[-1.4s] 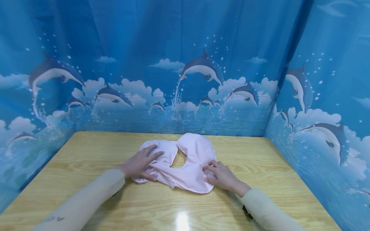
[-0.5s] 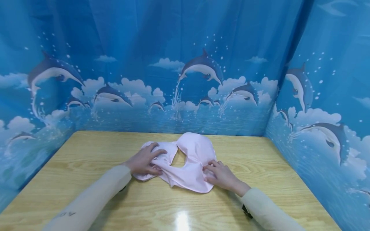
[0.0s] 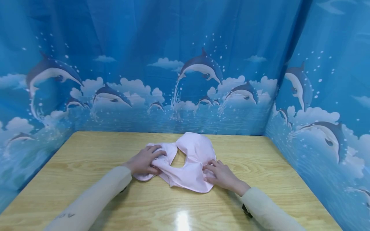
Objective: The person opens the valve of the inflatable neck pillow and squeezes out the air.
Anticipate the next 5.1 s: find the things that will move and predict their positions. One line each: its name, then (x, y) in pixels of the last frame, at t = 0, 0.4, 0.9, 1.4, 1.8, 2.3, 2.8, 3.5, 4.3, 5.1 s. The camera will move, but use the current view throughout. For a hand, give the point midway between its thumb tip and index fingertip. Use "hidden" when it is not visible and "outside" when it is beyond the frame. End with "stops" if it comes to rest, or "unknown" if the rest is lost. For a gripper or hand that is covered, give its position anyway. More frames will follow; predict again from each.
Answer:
left hand: (164, 164) (165, 167) (166, 163) (170, 162) (170, 163) (170, 165) (169, 167) (161, 167) (159, 171) (170, 163)

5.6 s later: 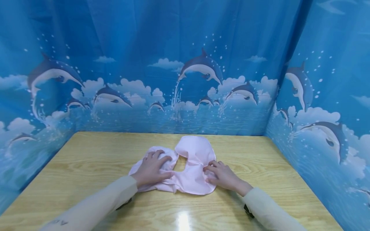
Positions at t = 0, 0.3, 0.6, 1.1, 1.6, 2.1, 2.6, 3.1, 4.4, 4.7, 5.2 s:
left hand: (173, 166) (174, 167) (175, 168) (179, 168) (185, 165) (185, 164) (185, 164) (187, 163) (188, 166) (188, 167) (187, 169)

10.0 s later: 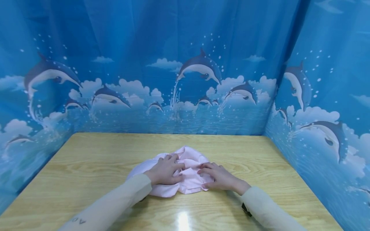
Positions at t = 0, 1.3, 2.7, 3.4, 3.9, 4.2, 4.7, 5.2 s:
left hand: (184, 175) (186, 167) (186, 166) (188, 164) (186, 166) stops

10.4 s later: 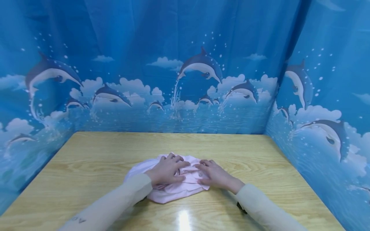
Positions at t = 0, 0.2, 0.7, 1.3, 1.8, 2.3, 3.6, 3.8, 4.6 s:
left hand: (188, 171) (186, 170) (168, 166) (156, 165) (168, 173) (174, 179) (170, 176) (164, 176) (159, 180)

